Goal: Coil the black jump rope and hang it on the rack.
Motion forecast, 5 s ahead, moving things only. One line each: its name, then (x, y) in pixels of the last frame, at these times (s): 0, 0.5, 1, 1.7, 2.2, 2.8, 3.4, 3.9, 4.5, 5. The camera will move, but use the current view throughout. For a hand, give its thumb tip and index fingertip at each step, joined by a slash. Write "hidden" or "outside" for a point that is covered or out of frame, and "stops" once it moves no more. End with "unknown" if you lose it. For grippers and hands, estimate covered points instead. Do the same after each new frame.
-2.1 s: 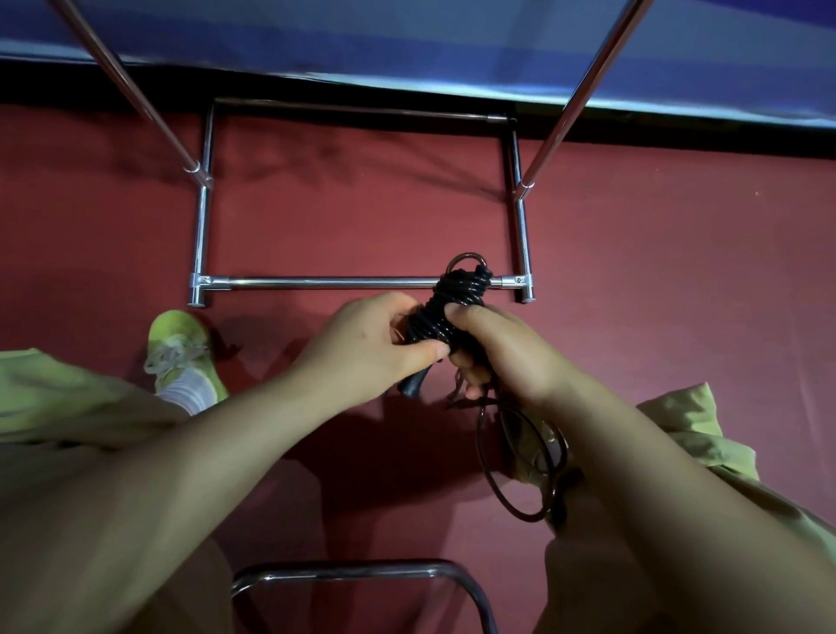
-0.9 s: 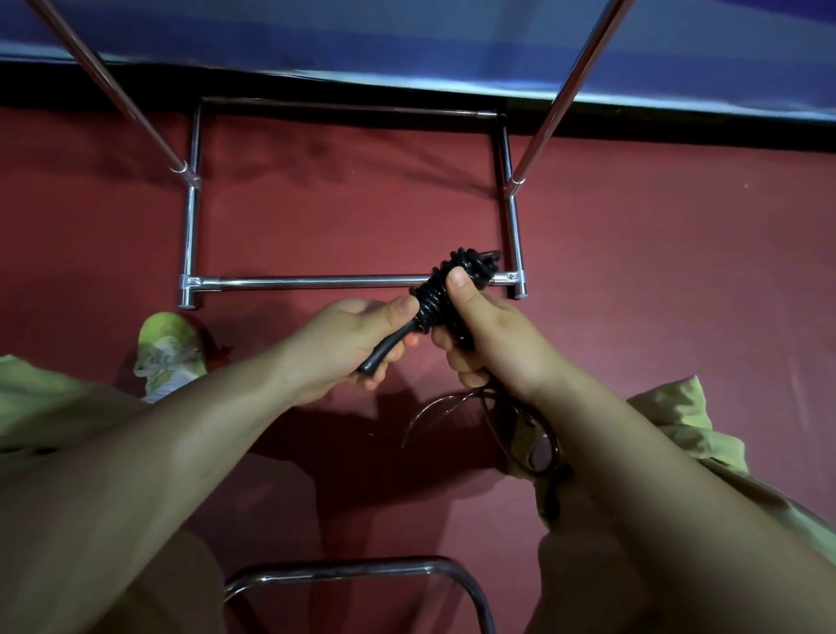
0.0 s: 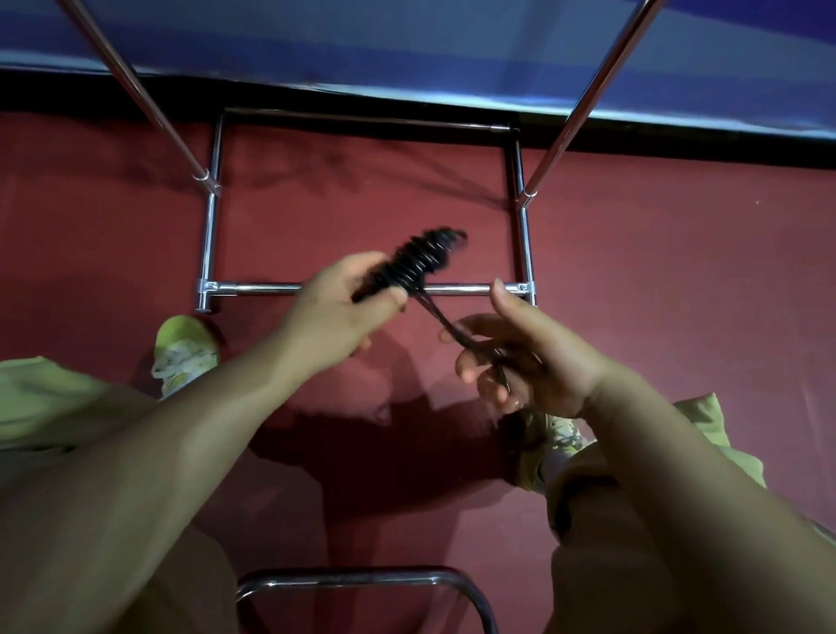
black jump rope: (408, 268) (402, 267) (442, 287) (440, 301) (426, 290) (438, 313) (452, 310) (441, 298) (435, 292) (443, 319)
left hand: (410, 292)/(406, 271) (386, 286)/(395, 293) (427, 306)/(441, 313) (435, 325)/(443, 311) (423, 315)/(424, 295) (435, 340)/(420, 286) (428, 302)/(437, 376) (427, 300)/(416, 348) (423, 316)/(394, 338) (436, 325)/(442, 318)
right hand: (479, 282)/(442, 347) (507, 279)/(498, 299) (452, 307)/(438, 285) (433, 310)/(427, 344) (443, 329)/(440, 339) (451, 282)/(454, 350) (461, 295)/(468, 336) (452, 283)/(450, 339) (449, 293)/(442, 335) (447, 290)/(465, 328)

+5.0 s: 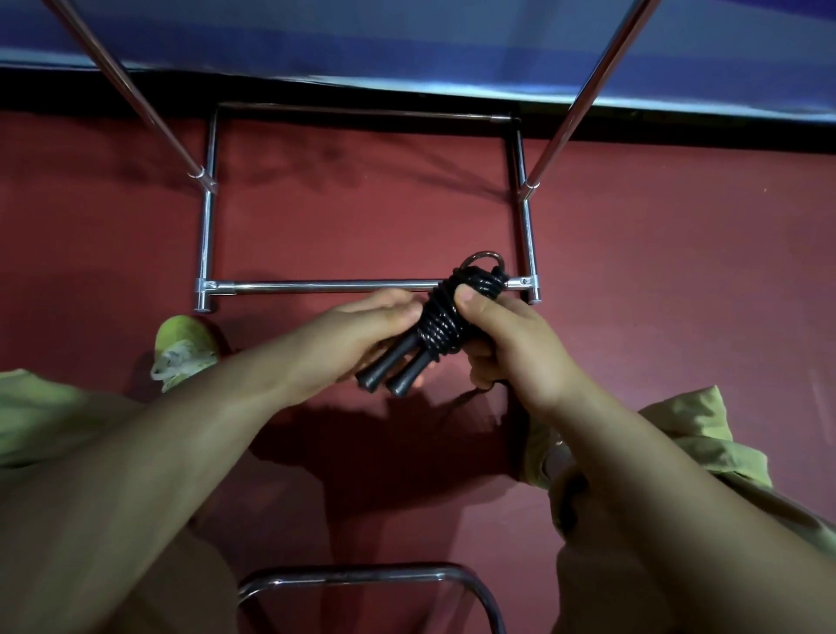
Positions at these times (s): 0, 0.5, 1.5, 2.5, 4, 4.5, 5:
black jump rope: (444, 320) (420, 314) (452, 316) (452, 325) (431, 330) (428, 314) (434, 341)
left hand: (437, 327)/(443, 319) (419, 328)/(419, 313) (459, 328)/(451, 384) (406, 295)/(457, 393) (407, 292)/(426, 384) (409, 292)/(416, 360) (447, 340)/(417, 361)
right hand: (448, 290)/(467, 329) (449, 290)/(423, 338) (475, 266)/(452, 331) (463, 284)/(471, 336) (449, 296)/(441, 355) (455, 292)/(443, 361) (441, 312)/(462, 352)

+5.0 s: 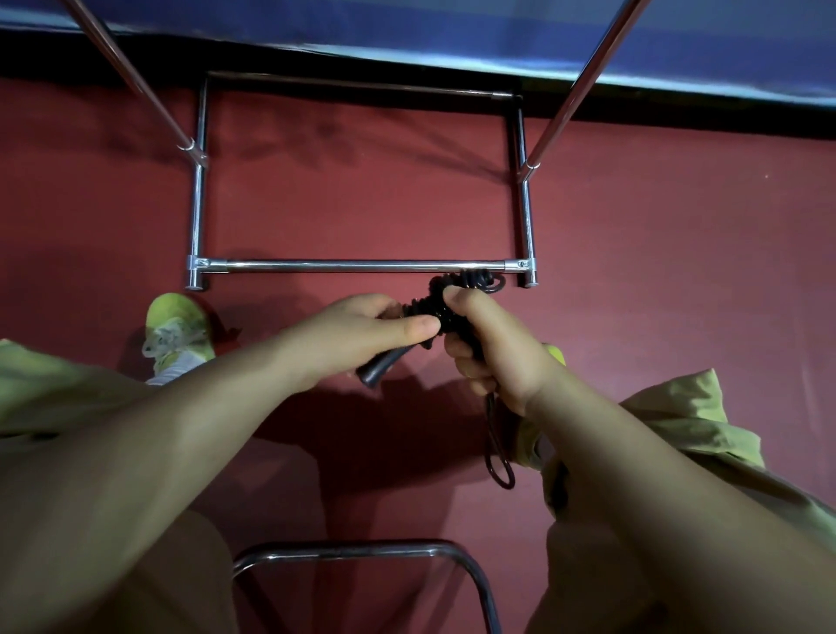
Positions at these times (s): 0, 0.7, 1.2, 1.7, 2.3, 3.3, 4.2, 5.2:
black jump rope: (431, 318) (416, 318) (416, 325) (424, 337) (382, 297) (400, 324) (411, 324) (408, 347)
left hand: (444, 316)/(413, 338) (398, 282)/(410, 364) (409, 294)/(401, 357) (429, 341)/(438, 291) (375, 283)/(384, 291) (406, 258)/(448, 309) (430, 333)/(445, 310) (425, 329)/(459, 284)
right hand: (439, 288)/(459, 329) (442, 293)/(430, 341) (432, 301)/(412, 348) (435, 305)/(405, 352) (449, 295)/(451, 317) (481, 258)/(470, 261) (462, 289)/(458, 316) (471, 314)/(431, 307)

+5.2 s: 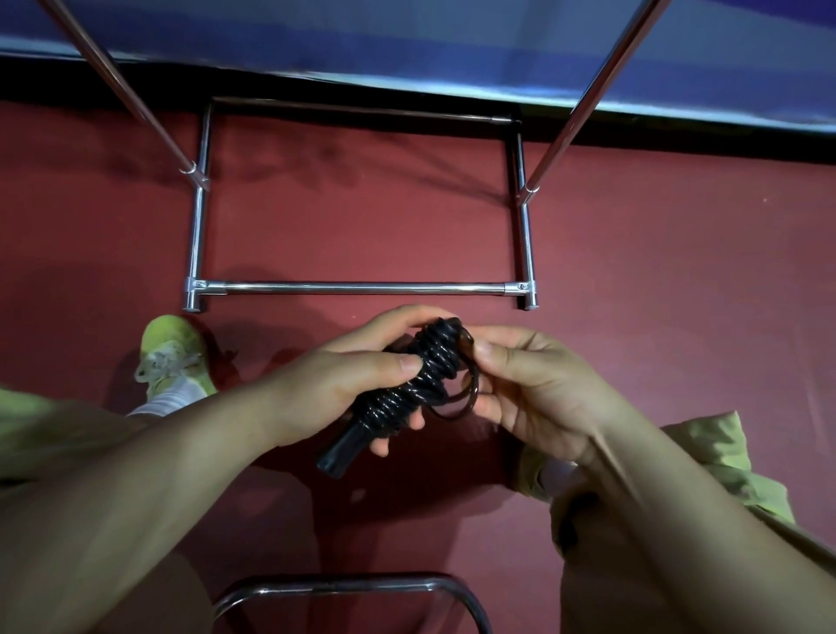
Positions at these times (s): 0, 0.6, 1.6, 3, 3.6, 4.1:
black jump rope: (402, 388) (415, 378) (406, 405) hidden hidden hidden
left hand: (420, 371)/(457, 321) (436, 405)/(425, 327) (418, 370)/(458, 398) unknown
right hand: (468, 357)/(428, 344) (452, 331)/(456, 356) (477, 313)/(483, 317) unknown

